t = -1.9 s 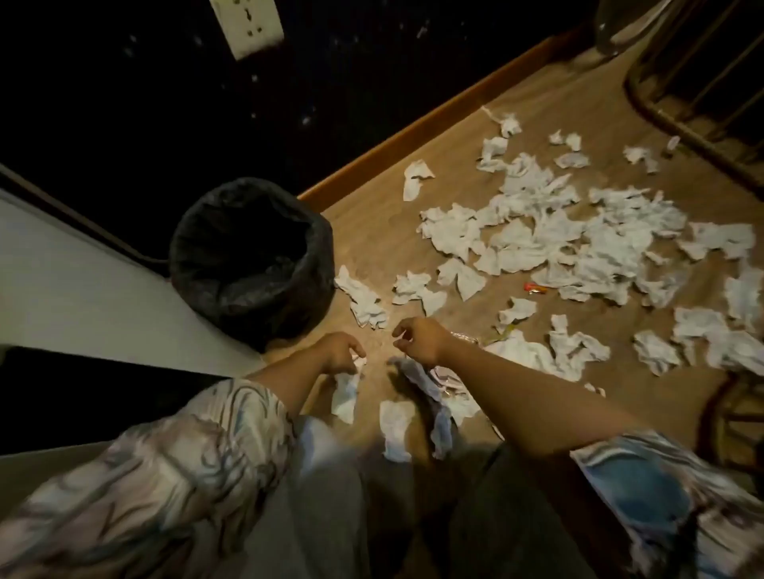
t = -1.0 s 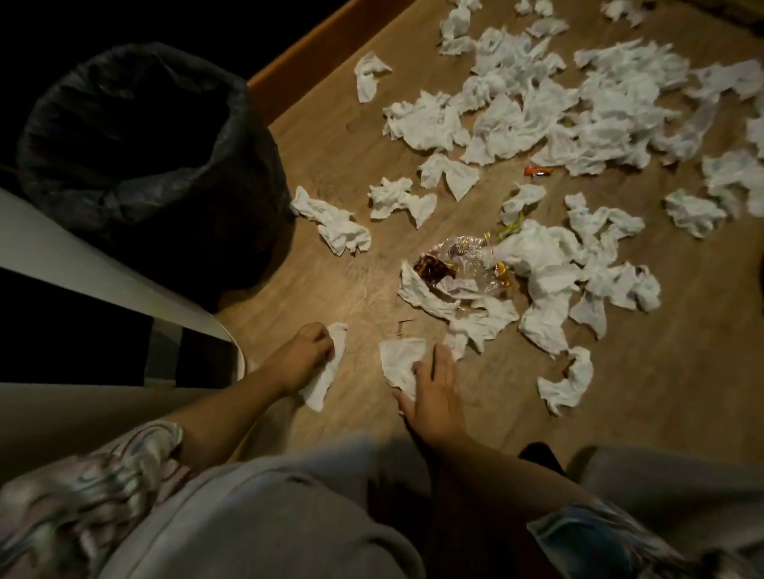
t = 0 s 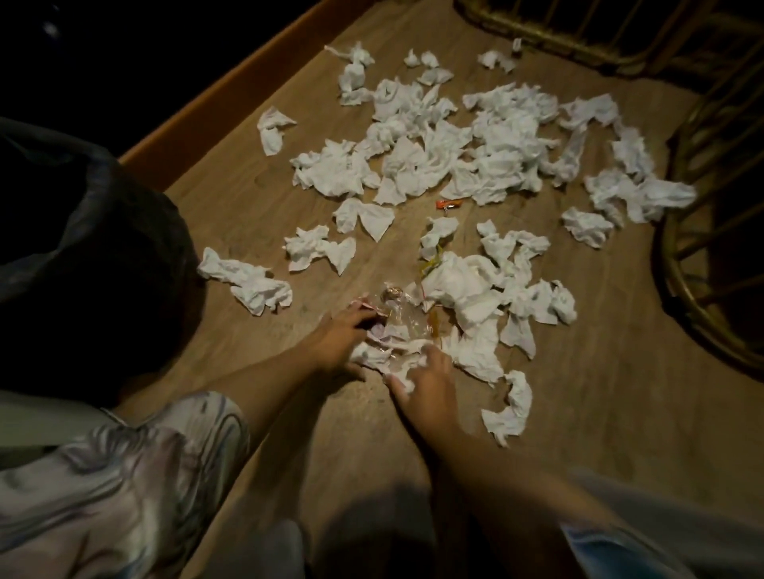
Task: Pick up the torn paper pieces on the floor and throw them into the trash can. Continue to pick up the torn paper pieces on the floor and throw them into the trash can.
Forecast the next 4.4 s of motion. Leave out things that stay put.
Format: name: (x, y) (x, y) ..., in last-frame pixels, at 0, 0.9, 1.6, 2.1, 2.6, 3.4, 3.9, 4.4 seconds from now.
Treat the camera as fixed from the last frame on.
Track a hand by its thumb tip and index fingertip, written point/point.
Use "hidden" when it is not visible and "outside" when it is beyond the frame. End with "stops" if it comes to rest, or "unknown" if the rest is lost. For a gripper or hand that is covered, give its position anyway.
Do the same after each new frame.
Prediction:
narrow white tissue piece: (364, 352) (259, 328) outside hidden hidden hidden hidden hidden
flat white tissue piece: (406, 365) (335, 352) outside (13, 212) hidden hidden hidden hidden
clear plastic wrapper with tissue: (395, 325) (236, 306) outside hidden hidden hidden hidden hidden
tissue wad with yellow wrapper: (461, 286) (461, 286) (461, 286) (461, 286) (461, 286) (461, 286) (421, 326) (388, 321)
left hand: (372, 375)/(372, 341) (257, 299)/(250, 306) outside outside (233, 187)/(231, 189) (465, 314)/(456, 285) (403, 339)/(389, 334) (379, 332)/(369, 344)
right hand: (389, 375)/(405, 376) (371, 294)/(348, 324) outside (48, 141)/(14, 143) (256, 174)/(248, 176) (492, 405)/(473, 353) (474, 345)/(464, 333) (457, 330)/(454, 315)

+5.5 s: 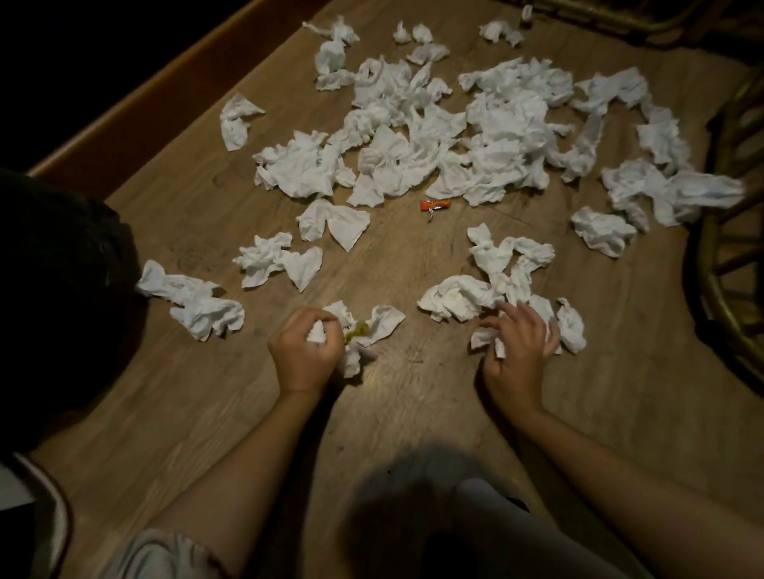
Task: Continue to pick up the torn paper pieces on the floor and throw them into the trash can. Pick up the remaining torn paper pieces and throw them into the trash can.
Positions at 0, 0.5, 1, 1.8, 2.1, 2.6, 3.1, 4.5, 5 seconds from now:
tissue wad with yellow wrapper: (349, 333) (388, 363) (438, 282) (465, 322) (432, 312) (249, 199) outside outside hidden
bunch of twisted tissue scraps: (511, 313) (488, 370) (578, 320) (555, 314) (511, 276) (411, 257) (73, 145) hidden hidden
left hand: (327, 322)/(335, 323) (394, 366)/(385, 359) (436, 275)/(430, 242) (492, 336)/(471, 312) (448, 308)/(438, 306) (276, 215)/(271, 209) outside (112, 187)/(106, 161) (244, 302)/(205, 293)
right hand: (493, 348)/(483, 323) (472, 371)/(481, 366) (573, 305)/(570, 297) (537, 300)/(554, 290) (496, 296)/(515, 296) (400, 262)/(399, 260) outside/(27, 101) (104, 152)/(98, 149) (390, 325)/(377, 300)

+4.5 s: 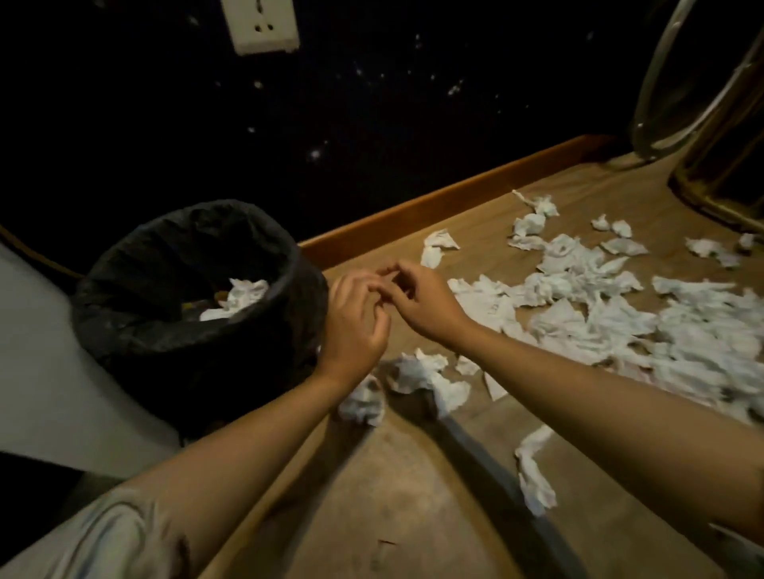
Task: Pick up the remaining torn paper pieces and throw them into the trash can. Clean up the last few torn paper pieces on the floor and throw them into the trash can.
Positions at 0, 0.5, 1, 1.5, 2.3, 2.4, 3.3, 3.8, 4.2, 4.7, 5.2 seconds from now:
long crumpled tissue: (362, 401) (362, 401) (387, 409) (448, 410) (147, 211) (142, 227) hidden hidden hidden hidden hidden
two-lobed crumpled tissue: (427, 378) (427, 378) (427, 378) (449, 402) (170, 215) (159, 232) hidden hidden hidden hidden hidden
folded white tissue: (495, 370) (495, 370) (476, 356) (506, 412) (301, 223) (272, 241) hidden hidden hidden hidden hidden
round clump of tissues: (482, 301) (482, 301) (482, 301) (482, 301) (482, 301) (482, 301) (482, 301) (482, 301) (479, 305) (480, 338) (493, 345)
left hand: (378, 307)/(385, 291) (390, 404)/(363, 379) (405, 398)/(394, 400) (458, 418)/(453, 401) (168, 163)/(174, 227) (103, 198)/(155, 238) (283, 197)/(258, 172) (458, 292)/(442, 282) (502, 362)/(484, 306) (428, 346)/(430, 336) (455, 329)/(464, 319)
right hand: (384, 282)/(378, 276) (523, 508)/(512, 468) (469, 357)/(485, 341) (497, 401)/(502, 405) (267, 177)/(275, 232) (270, 192)/(249, 229) (366, 181)/(359, 182) (471, 253)/(472, 258) (489, 327)/(492, 286) (515, 331)/(514, 341) (479, 334)/(490, 324)

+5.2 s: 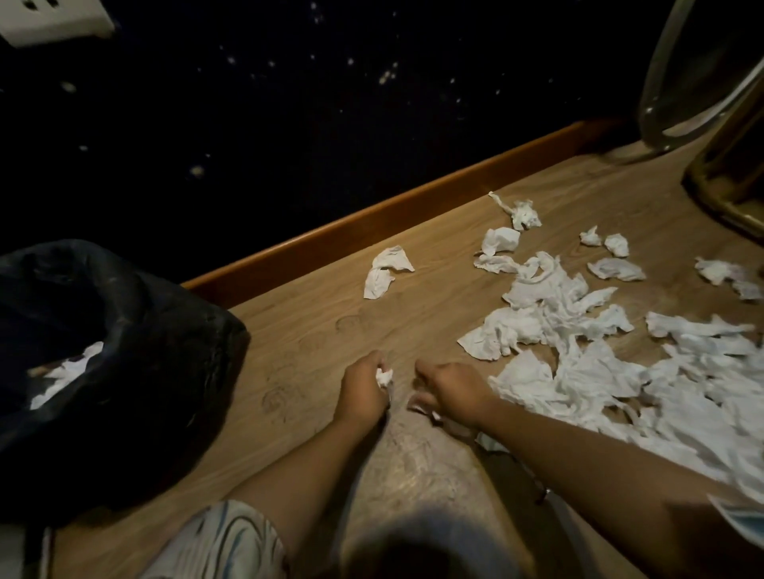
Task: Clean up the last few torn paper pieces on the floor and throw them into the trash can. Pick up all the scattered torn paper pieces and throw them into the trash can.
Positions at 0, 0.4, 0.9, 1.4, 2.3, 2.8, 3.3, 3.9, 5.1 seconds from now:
round clump of tissues: (426, 408) (437, 389) (448, 321) (418, 301) (71, 281) hidden hidden hidden hidden
small bent tissue: (387, 270) (387, 270) (392, 265) (359, 293) outside hidden hidden hidden hidden
orange candy wrapper: (555, 479) (555, 479) (555, 479) (555, 479) (555, 479) (555, 479) (555, 479) (555, 479) (608, 446)
bunch of torn white tissues: (535, 384) (535, 384) (535, 384) (535, 384) (535, 384) (535, 384) (535, 384) (556, 407) (529, 443)
left hand: (380, 388)/(391, 378) (372, 349)/(374, 337) (387, 294)/(387, 253) (365, 280)/(362, 285) outside outside (333, 256)/(338, 247) (552, 427)/(547, 386) (533, 436)/(536, 443)
right hand: (407, 397)/(424, 382) (421, 380)/(430, 382) (439, 277)/(456, 282) (413, 303)/(413, 287) (14, 248)/(2, 260) (112, 242)/(82, 231) (391, 256)/(382, 260) (586, 421)/(595, 408) (636, 449)/(607, 430)

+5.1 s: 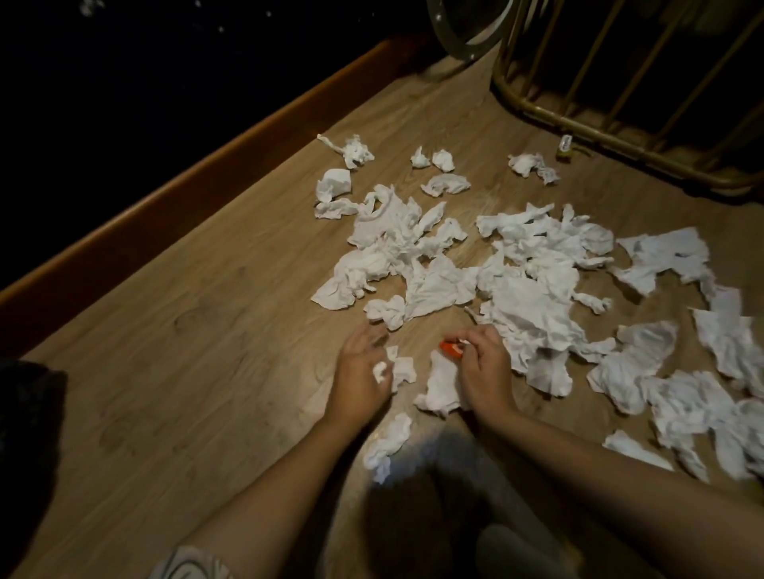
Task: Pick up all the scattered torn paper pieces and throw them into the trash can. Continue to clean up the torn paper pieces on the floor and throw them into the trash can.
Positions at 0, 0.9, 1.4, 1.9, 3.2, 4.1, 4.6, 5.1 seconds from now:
orange candy wrapper: (451, 349) hidden hidden hidden outside hidden hidden hidden
bunch of torn white tissues: (394, 371) (331, 367) outside outside hidden hidden hidden hidden
crumpled white tissue wad: (351, 278) (351, 278) (351, 278) (351, 278) (351, 278) (351, 278) (364, 288) (302, 318)
ragged white tissue wad: (432, 288) (432, 288) (432, 288) (432, 288) (432, 288) (432, 288) (428, 291) (370, 327)
left hand: (391, 365)/(392, 370) (338, 362)/(355, 339) (85, 196)/(75, 256) outside (120, 288)/(128, 265) (335, 234)/(375, 224) (350, 297)/(383, 268) (305, 320)/(310, 308)
right hand: (471, 342)/(444, 335) (410, 357)/(405, 352) (148, 236)/(195, 231) outside (242, 200)/(243, 193) (386, 296)/(421, 251) (386, 316)/(402, 291) (382, 327)/(372, 312)

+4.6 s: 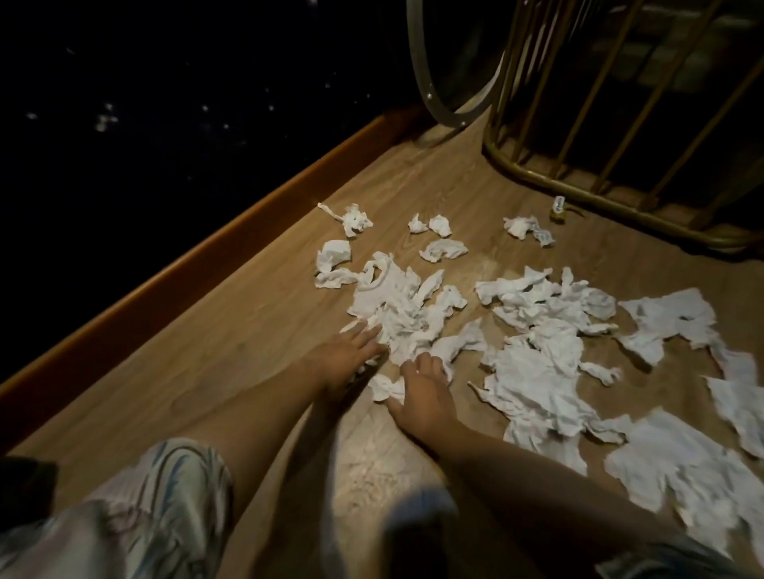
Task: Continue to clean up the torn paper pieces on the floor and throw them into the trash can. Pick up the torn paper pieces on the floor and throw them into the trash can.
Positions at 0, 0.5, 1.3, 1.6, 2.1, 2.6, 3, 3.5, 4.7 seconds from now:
crumpled white tissue wad: (364, 362) (303, 395) (308, 381) (317, 347) (317, 367) (316, 386) (349, 338) (349, 358) (203, 359)
ragged white tissue wad: (430, 364) (368, 407) (367, 397) (399, 361) (416, 374) (432, 386) (431, 329) (422, 355) (302, 334)
cluster of white tissue scraps: (403, 304) (403, 304) (403, 304) (403, 304) (404, 301) (404, 338) (392, 336) (358, 345) (209, 345)
left hand: (350, 373)/(383, 341) (305, 401)/(309, 385) (328, 368)/(306, 389) (305, 323)/(316, 348) (380, 320)/(389, 294) (332, 378)/(315, 389) (373, 339)/(359, 311) (358, 372)/(345, 335) (167, 345)/(188, 338)
right hand: (387, 394)/(403, 365) (383, 408)/(372, 392) (353, 413)/(371, 392) (387, 362)/(400, 350) (422, 332)/(420, 300) (421, 381)/(426, 380) (431, 337)/(431, 298) (420, 363)/(429, 360) (302, 312)/(294, 314)

